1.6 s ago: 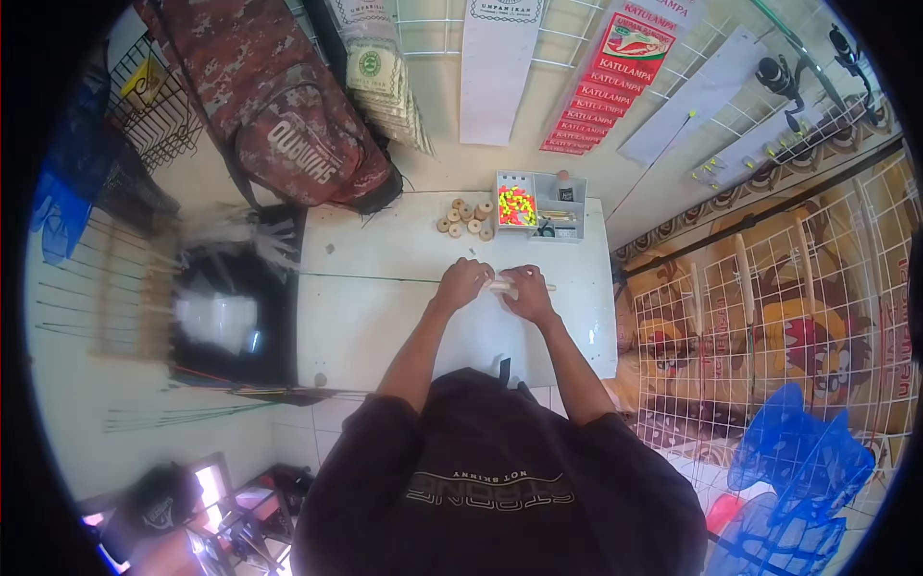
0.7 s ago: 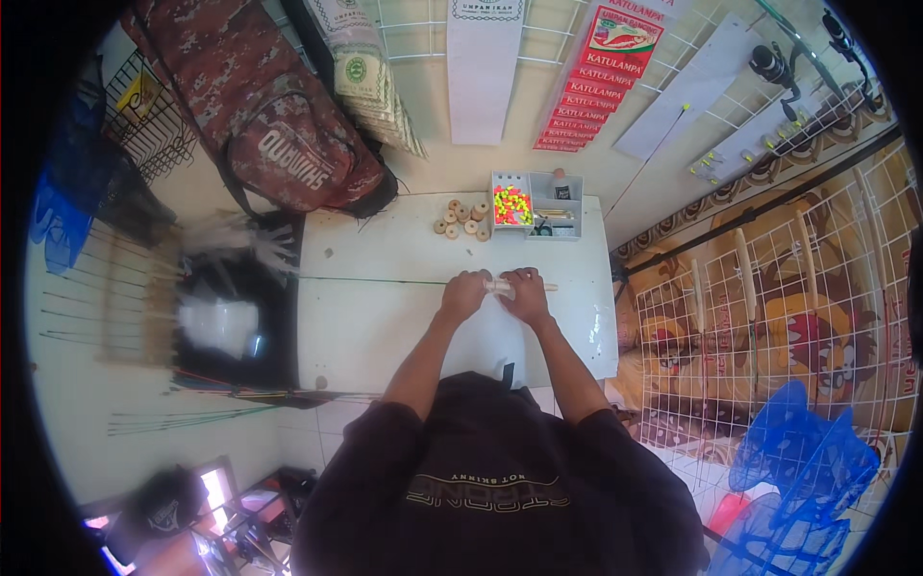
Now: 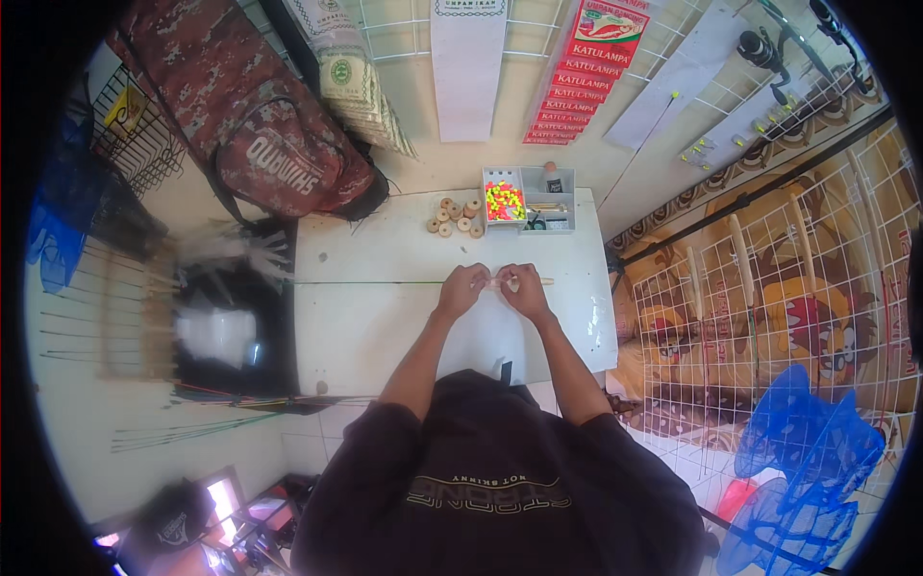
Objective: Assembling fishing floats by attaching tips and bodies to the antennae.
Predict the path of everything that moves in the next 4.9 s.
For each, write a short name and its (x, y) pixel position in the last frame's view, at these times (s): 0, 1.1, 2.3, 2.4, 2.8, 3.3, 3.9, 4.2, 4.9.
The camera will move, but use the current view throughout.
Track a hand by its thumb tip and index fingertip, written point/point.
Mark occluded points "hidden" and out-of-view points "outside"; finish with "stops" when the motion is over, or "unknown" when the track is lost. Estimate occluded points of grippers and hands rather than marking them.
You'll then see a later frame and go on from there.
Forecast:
right hand: (502, 287)/(500, 278) (497, 298)/(497, 276) (499, 288)/(504, 260) (500, 287)/(504, 260) (502, 283)/(502, 260) (510, 294)/(497, 265) (497, 305)/(486, 287) stops

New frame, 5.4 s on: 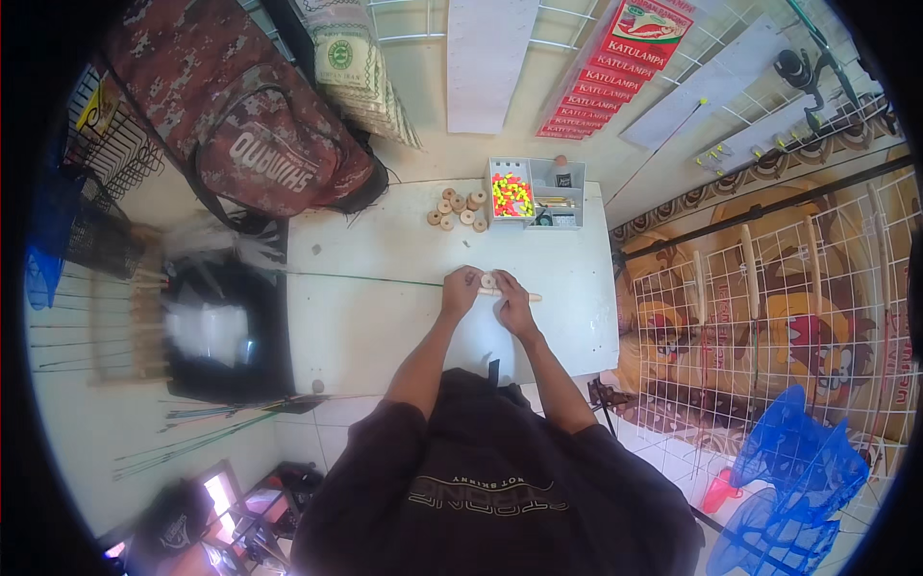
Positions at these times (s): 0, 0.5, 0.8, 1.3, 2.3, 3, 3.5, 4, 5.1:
green fishing rod with wooden handle and red tip: (411, 282) (413, 284) (411, 288) (410, 288) (409, 282) (412, 290) (409, 301) (400, 276) (429, 205)
left hand: (479, 276)/(479, 274) (479, 278)/(481, 276) (478, 288)/(481, 273) (480, 293)/(483, 271) (476, 293)/(476, 282) (478, 306)/(475, 296) (479, 303)/(477, 295) (477, 297)/(476, 290) (488, 279)/(488, 269)
right hand: (507, 300)/(494, 273) (512, 299)/(498, 275) (500, 295)/(496, 276) (491, 288)/(492, 274) (486, 296)/(482, 281) (500, 301)/(491, 287) (495, 309)/(488, 294) (482, 303)/(483, 288) (488, 283)/(488, 270)

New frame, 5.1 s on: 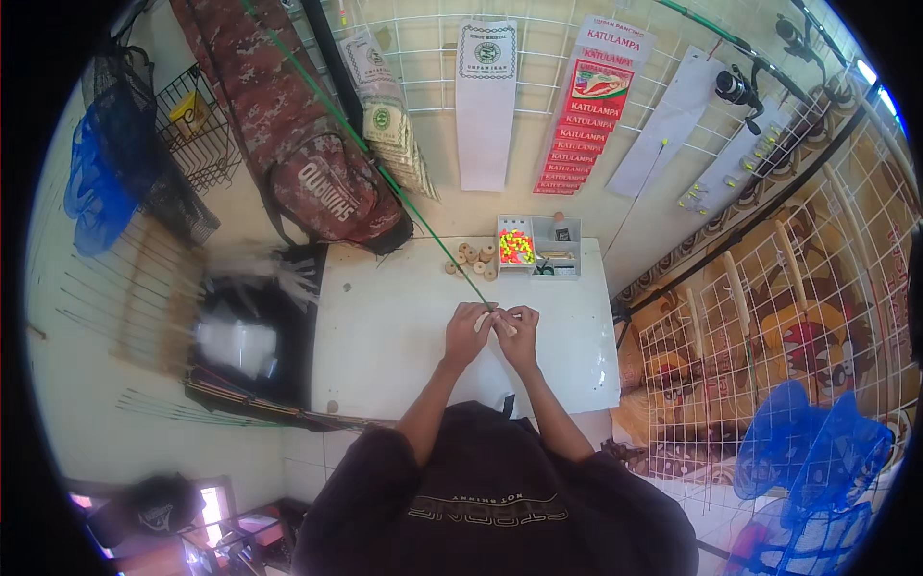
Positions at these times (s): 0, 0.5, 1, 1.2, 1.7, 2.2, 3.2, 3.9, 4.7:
green fishing rod with wooden handle and red tip: (446, 251) (456, 244) (470, 238) (476, 233) (498, 231) (514, 222) (529, 216) (585, 195) (662, 200)
left hand: (493, 316)/(494, 307) (486, 308)/(489, 297) (489, 313)/(494, 303) (489, 313)/(494, 304) (493, 311)/(495, 300) (499, 309)/(500, 300) (513, 296)/(511, 290) (562, 283)/(561, 276) (633, 266)/(633, 258)
right hand: (494, 321)/(495, 310) (491, 323)/(494, 310) (494, 322)/(494, 314) (494, 323)/(494, 312) (497, 318)/(498, 307) (505, 299)/(505, 289) (518, 293)/(519, 284) (570, 281)/(571, 272) (651, 251)/(656, 242)

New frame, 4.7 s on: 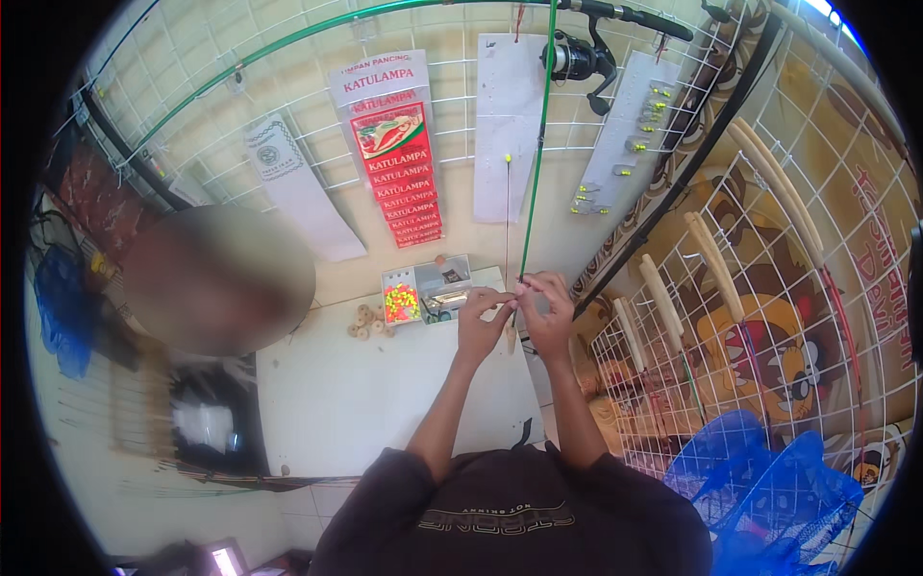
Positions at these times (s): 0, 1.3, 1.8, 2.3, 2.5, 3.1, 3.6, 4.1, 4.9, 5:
green fishing rod with wooden handle and red tip: (529, 223) (508, 237) (509, 251) (529, 246) (536, 255) (529, 266) (525, 267) (534, 263) (529, 276) (528, 275)
left hand: (513, 304)/(512, 295) (518, 282)/(518, 270) (515, 277)/(516, 267) (531, 267)/(533, 257) (532, 276)/(534, 266) (512, 274)/(512, 257) (523, 274)/(525, 267) (532, 269)/(532, 263) (526, 262)/(522, 246) (529, 264)/(527, 251)
right hand: (518, 291)/(522, 278) (521, 303)/(519, 296) (529, 290)/(526, 282) (543, 270)/(544, 263) (547, 266)/(551, 254) (529, 281)/(528, 273) (526, 302)/(526, 291) (536, 263)/(536, 250) (532, 283)/(532, 277) (528, 287)/(528, 282)

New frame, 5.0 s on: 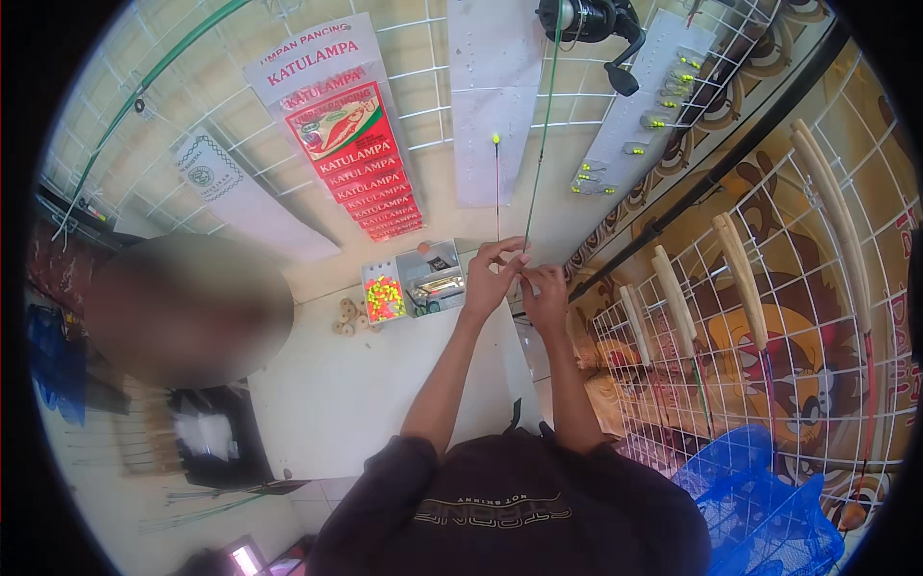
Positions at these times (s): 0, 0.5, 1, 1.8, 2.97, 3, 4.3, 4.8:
green fishing rod with wooden handle and red tip: (522, 266) (516, 261) (518, 262) (520, 265) (510, 268) (510, 267) (499, 268) (499, 268)
left hand: (524, 256)/(521, 240) (518, 266)/(517, 260) (512, 277)/(512, 264) (518, 265)/(517, 254) (507, 272)/(506, 265) (506, 272)/(505, 264) (479, 303)/(474, 286) (443, 327)/(441, 316)
right hand: (523, 278)/(522, 273) (528, 276)/(529, 260) (519, 270)/(519, 261) (523, 280)/(520, 271) (511, 282)/(510, 272) (511, 282)/(510, 272) (493, 292)/(493, 275) (466, 309)/(461, 294)

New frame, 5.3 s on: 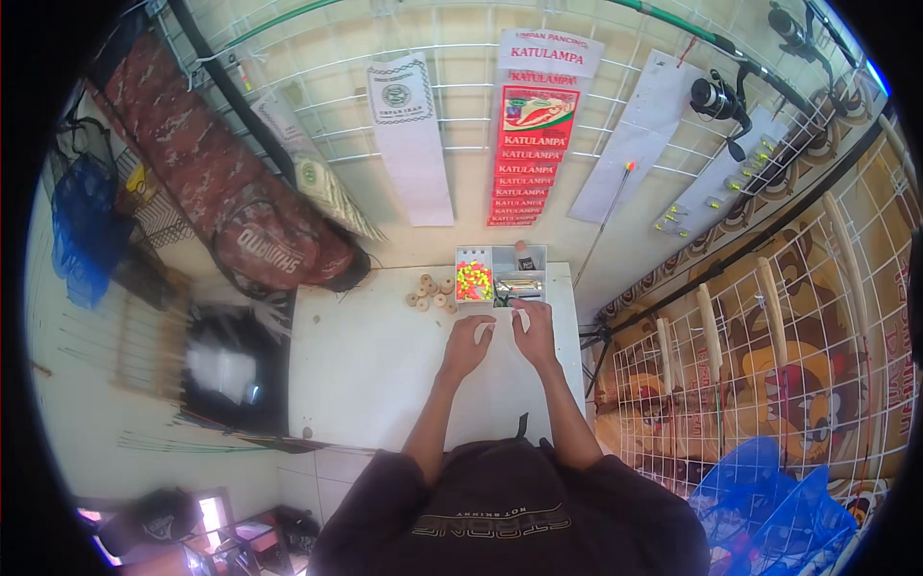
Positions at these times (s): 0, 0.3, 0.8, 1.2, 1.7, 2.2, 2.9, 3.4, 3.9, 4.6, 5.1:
left hand: (492, 329)/(492, 321) (462, 343)/(463, 337) (425, 365)/(426, 361) (416, 406)/(417, 399) (363, 461)/(367, 452) (289, 467)/(288, 455) (261, 442)/(247, 419) (258, 424)/(248, 409) (257, 423)/(251, 415) (260, 419)/(255, 410) (262, 417)/(259, 409)
right hand: (516, 315)/(513, 302) (477, 337)/(475, 328) (453, 365)/(450, 360) (443, 402)/(440, 396) (381, 461)/(380, 455) (306, 467)/(305, 460) (269, 436)/(263, 424) (267, 422)/(267, 412) (271, 420)/(273, 413) (273, 428)/(272, 417) (269, 429)/(268, 417)

